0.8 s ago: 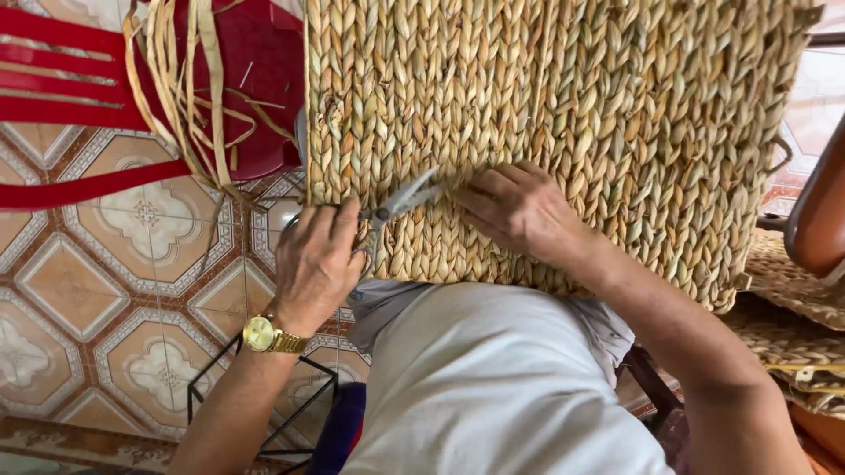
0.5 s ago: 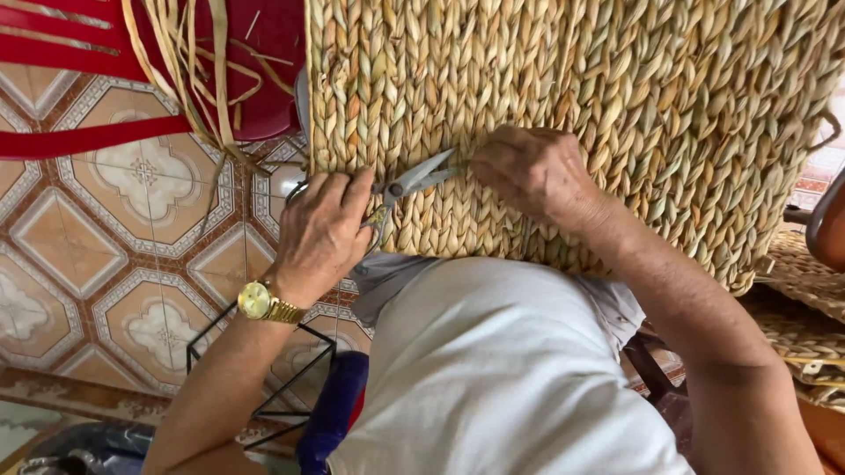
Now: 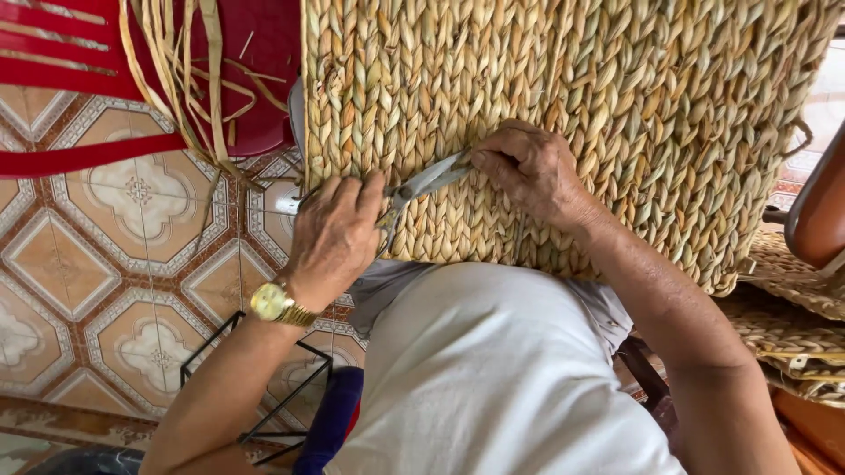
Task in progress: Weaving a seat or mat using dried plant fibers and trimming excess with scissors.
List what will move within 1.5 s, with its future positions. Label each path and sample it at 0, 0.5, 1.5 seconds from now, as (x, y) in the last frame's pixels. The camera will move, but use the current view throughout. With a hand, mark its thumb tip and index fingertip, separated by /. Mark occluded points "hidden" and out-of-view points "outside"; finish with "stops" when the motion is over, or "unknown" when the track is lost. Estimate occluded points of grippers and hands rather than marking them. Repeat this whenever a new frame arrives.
metal scissors: (403, 193) (415, 184) (207, 73)
large woven fiber mat: (548, 106) (548, 106) outside
left hand: (364, 219)/(373, 170) (379, 206)/(388, 167) outside/(202, 10)
right hand: (475, 155)/(477, 154) (468, 157)/(467, 153) outside

